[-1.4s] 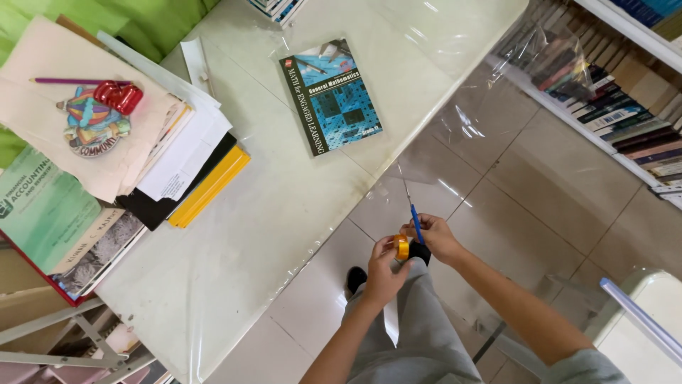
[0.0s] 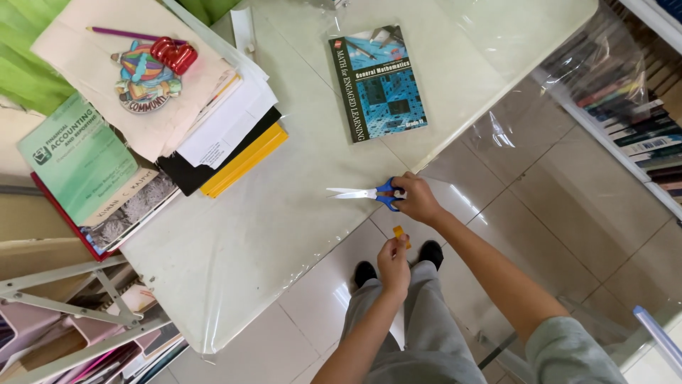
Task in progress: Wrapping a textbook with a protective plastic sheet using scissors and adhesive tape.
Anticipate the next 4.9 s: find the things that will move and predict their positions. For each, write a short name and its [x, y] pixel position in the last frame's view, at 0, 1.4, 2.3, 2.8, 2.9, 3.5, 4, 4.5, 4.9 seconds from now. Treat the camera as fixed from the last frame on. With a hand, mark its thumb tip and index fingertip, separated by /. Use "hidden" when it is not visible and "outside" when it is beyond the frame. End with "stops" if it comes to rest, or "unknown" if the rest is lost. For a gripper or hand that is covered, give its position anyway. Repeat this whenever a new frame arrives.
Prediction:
math textbook in clear plastic cover: [377, 84] [377, 84] [377, 84] [377, 84] [377, 84] [377, 84] [373, 93] [374, 99] [374, 99]
blue-handled scissors: [375, 194] [445, 223] [441, 222] [452, 202] [451, 197] [429, 115] [416, 86] [379, 88] [384, 93]
orange roll of adhesive tape: [401, 237] [394, 236] [407, 252] [381, 213] [372, 200] [388, 127] [368, 105] [294, 122] [299, 123]
left hand: [403, 236]/[409, 240] [391, 230]/[389, 225] [411, 251]/[408, 241] [383, 202]/[385, 194] [386, 193]/[380, 181] [402, 119]/[392, 117] [375, 105]/[364, 93] [304, 132]/[303, 120] [371, 100]/[366, 105]
right hand: [392, 203]/[391, 192] [450, 241]/[477, 240] [449, 238]/[468, 231] [459, 222]/[473, 222] [456, 215]/[469, 218] [432, 129]/[440, 136] [422, 94]/[423, 104] [389, 105]/[406, 105] [389, 107]/[394, 115]

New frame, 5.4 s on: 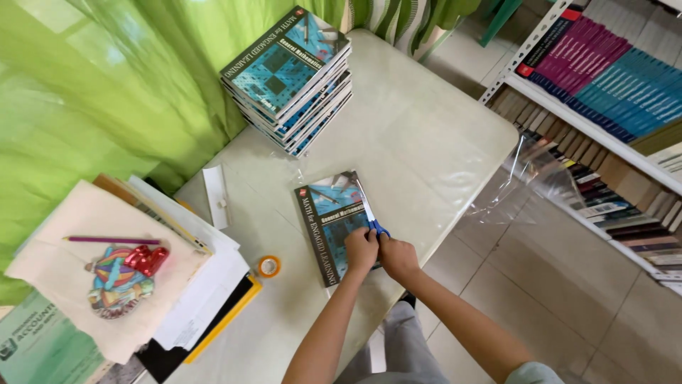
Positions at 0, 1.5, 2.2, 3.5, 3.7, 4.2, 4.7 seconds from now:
blue-handled scissors: [372, 221] [422, 183] stops
left hand: [373, 228]/[371, 234] [329, 252]/[322, 233] [361, 201]/[359, 208] [359, 222]/[354, 223] [361, 222]/[356, 223] [358, 249]/[359, 249] [353, 265]/[351, 251]
right hand: [381, 250]/[383, 243] [359, 230]/[374, 212] [362, 245]/[359, 215] [373, 225]/[379, 206] [374, 220]/[377, 215] [365, 268]/[367, 261] [367, 267]/[359, 261]

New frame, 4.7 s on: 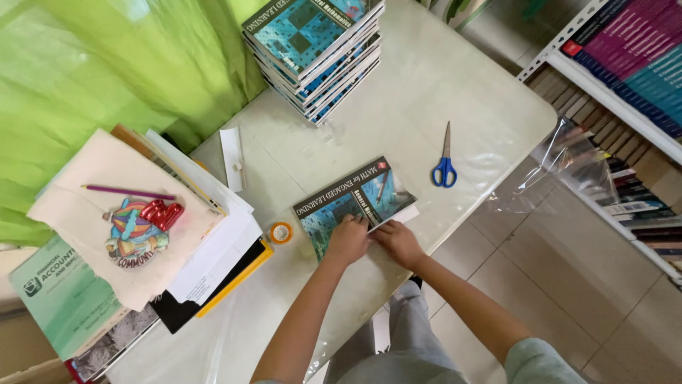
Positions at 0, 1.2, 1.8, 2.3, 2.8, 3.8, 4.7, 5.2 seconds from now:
left hand: [365, 240]/[363, 225] [349, 236]/[358, 221] [345, 237]/[358, 221] [348, 241]/[357, 221] [345, 240]/[357, 224] [357, 265]/[354, 242] [360, 260]/[355, 228] [360, 260]/[357, 226]
right hand: [379, 242]/[372, 235] [378, 242]/[380, 234] [395, 239]/[392, 226] [378, 238]/[377, 232] [379, 241]/[373, 233] [373, 240]/[376, 234] [422, 264]/[423, 264] [418, 270]/[418, 270]

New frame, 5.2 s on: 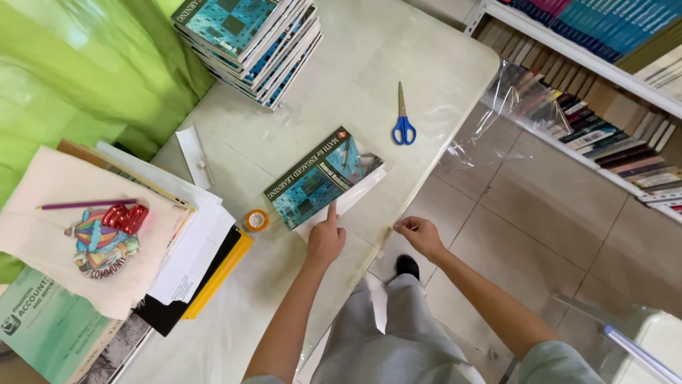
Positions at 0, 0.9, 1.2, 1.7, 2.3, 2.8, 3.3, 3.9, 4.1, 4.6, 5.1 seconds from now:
left hand: [339, 229]/[330, 196] [338, 227]/[330, 197] [339, 227]/[330, 197] [340, 227]/[330, 196] [336, 218]/[329, 193] [352, 216]/[327, 190] stops
right hand: [397, 227]/[398, 229] [401, 237]/[406, 232] [400, 227]/[407, 219] [422, 199]/[426, 193] [355, 215]/[353, 208] [350, 208]/[349, 197] [348, 210]/[347, 196] [355, 204]/[349, 199] stops

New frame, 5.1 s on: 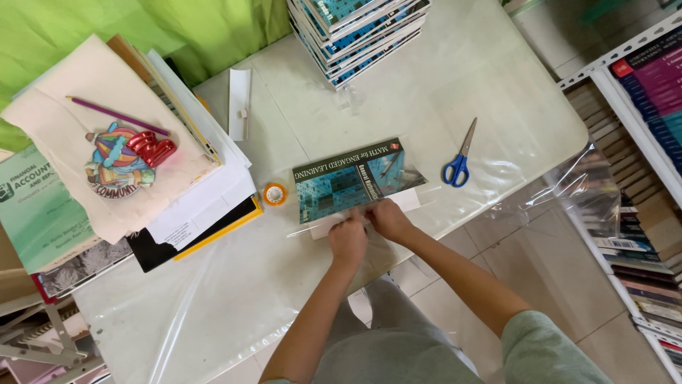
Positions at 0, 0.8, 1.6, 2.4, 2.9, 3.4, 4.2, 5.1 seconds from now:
left hand: [360, 226]/[354, 208] [364, 226]/[351, 206] [362, 226]/[346, 202] [359, 225]/[346, 201] [353, 231]/[349, 203] [352, 235]/[352, 203] [308, 248]/[309, 237] [349, 232]/[352, 224]
right hand: [371, 216]/[369, 215] [369, 215]/[370, 215] [383, 211]/[379, 209] [359, 219]/[374, 208] [350, 216]/[374, 198] [381, 216]/[385, 207] [402, 218]/[408, 213] [380, 225]/[370, 209]

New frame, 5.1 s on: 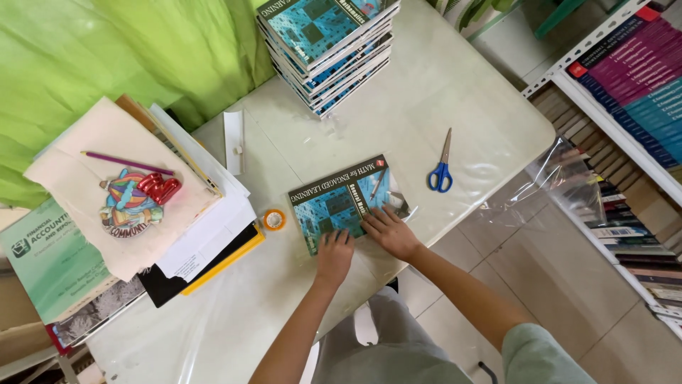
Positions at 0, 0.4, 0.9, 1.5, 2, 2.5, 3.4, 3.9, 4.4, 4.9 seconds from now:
math textbook in clear plastic cover: [347, 204] [341, 202] [343, 187] [342, 185] [340, 184] [347, 184] [373, 147] [356, 183] [367, 182] [361, 180]
left hand: [347, 246]/[349, 237] [352, 243]/[352, 238] [360, 217]/[355, 203] [360, 211]/[354, 196] [363, 207]/[355, 197] [373, 200]/[370, 197] [429, 191]/[412, 157] [283, 205]/[302, 208] [337, 209]/[315, 193] [393, 212]/[365, 181]
right hand: [375, 234]/[363, 220] [374, 231]/[363, 218] [391, 211]/[406, 190] [379, 195]/[378, 193] [367, 191]/[381, 185] [384, 176]/[376, 170] [388, 142]/[377, 120] [382, 192]/[357, 194] [400, 198]/[416, 186] [398, 190]/[405, 182]

